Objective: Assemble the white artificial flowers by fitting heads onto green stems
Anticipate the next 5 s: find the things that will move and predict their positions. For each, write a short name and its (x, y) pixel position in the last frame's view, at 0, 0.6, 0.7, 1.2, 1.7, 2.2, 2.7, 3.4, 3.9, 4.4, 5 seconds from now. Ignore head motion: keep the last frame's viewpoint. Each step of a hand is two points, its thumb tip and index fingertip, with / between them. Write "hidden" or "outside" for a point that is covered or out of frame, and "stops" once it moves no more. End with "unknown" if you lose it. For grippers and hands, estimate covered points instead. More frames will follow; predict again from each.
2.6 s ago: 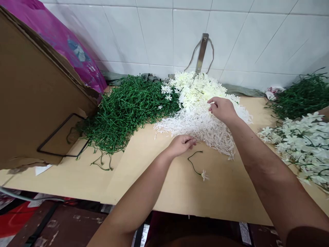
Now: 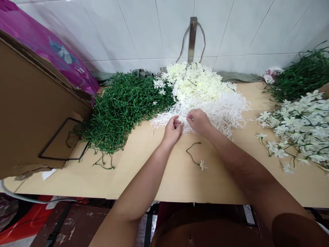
white flower head: (187, 119) (185, 118) (183, 120) (181, 127) (185, 127) stops
right hand: (188, 119)/(187, 120) (187, 117)/(185, 120) (187, 118)/(185, 121) (188, 129)/(183, 130) (191, 129)/(188, 128) (192, 130)/(191, 128) (192, 129)/(191, 126) (191, 132)/(189, 129) (192, 130)/(190, 128) (190, 128)/(190, 126) (186, 127)/(188, 127)

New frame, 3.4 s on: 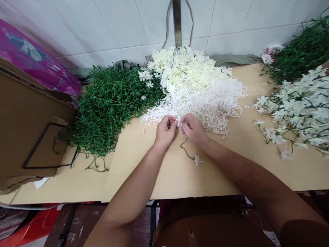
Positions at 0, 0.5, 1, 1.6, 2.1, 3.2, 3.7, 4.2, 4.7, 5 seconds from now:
white flower head: (179, 122) (179, 122) (179, 121) (179, 122) (178, 125) (178, 123) (178, 121) (201, 119) (195, 127) (194, 128)
left hand: (178, 122)/(176, 122) (179, 119)/(177, 119) (181, 122)/(177, 121) (180, 122)/(177, 120) (180, 123)/(178, 121) (181, 124)/(177, 121) (181, 124)/(176, 120) (193, 138)/(196, 136) (193, 132)/(189, 129) (191, 131)/(189, 130)
right hand: (184, 126)/(182, 123) (184, 124)/(182, 122) (182, 122)/(182, 120) (178, 121)/(180, 122) (180, 122)/(182, 122) (178, 122)/(183, 121) (176, 123)/(180, 119) (199, 118)/(202, 119) (195, 128)/(197, 129) (196, 129)/(197, 129)

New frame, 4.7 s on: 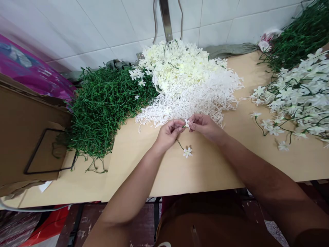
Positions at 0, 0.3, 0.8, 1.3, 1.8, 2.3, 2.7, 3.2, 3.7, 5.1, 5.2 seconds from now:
white flower head: (187, 123) (187, 124) (185, 126) (184, 129) (188, 125) (188, 124) (186, 124) stops
right hand: (187, 125)/(190, 125) (187, 126)/(190, 126) (183, 129)/(189, 127) (180, 131)/(187, 129) (188, 126)/(191, 126) (188, 125)/(191, 124) (185, 127)/(189, 125) (185, 127)/(188, 126) stops

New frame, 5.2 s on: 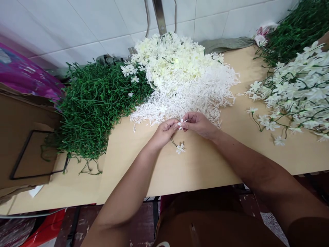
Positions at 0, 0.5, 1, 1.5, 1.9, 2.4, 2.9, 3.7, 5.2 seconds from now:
green stem with white flower: (174, 142) (164, 147) (164, 148) (168, 146) (168, 146) (171, 144) (173, 146) outside (228, 116)
left hand: (183, 124)/(180, 130) (183, 125)/(179, 132) (184, 125)/(179, 133) (181, 121)/(178, 130) (182, 120)/(178, 129) (183, 120)/(176, 129) (184, 123)/(178, 131) (185, 125)/(187, 131) (184, 124)/(185, 129)
right hand: (180, 127)/(183, 123) (180, 130)/(183, 126) (177, 131)/(183, 126) (182, 120)/(183, 123) (182, 122)/(183, 121) (181, 124)/(183, 122) (176, 128)/(182, 124) outside (229, 128)/(231, 130)

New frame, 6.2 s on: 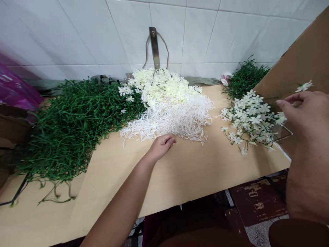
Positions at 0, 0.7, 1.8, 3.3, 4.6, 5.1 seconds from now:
left hand: (175, 140)/(175, 144) (174, 139)/(175, 145) (161, 129)/(161, 130) (167, 135)/(164, 131) (163, 132)/(162, 132) (161, 134)/(159, 135)
right hand: (279, 99)/(285, 108) (166, 110)/(167, 109) (167, 130)/(164, 132) (170, 134)/(167, 132) (161, 131)/(166, 131) (159, 133)/(164, 132)

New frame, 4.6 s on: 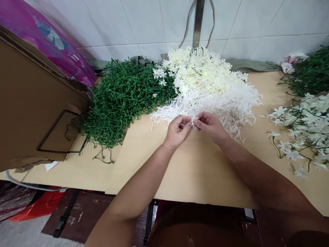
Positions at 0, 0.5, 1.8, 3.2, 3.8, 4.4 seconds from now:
white flower head: (193, 123) (191, 123) (180, 137) (190, 123) (200, 117) (226, 112)
bare green stem: hidden hidden (153, 93) (188, 109) (173, 108) (185, 111)
bare green stem: hidden hidden hidden hidden (208, 101) (221, 117)
left hand: (194, 123)/(191, 123) (190, 125)/(188, 125) (151, 91)/(150, 90) (191, 108)/(182, 110) (161, 101)/(159, 101) (192, 111)/(189, 117)
right hand: (193, 121)/(196, 122) (191, 124)/(195, 123) (181, 137)/(183, 138) (189, 126)/(190, 125) (197, 115)/(199, 116) (223, 111)/(227, 113)

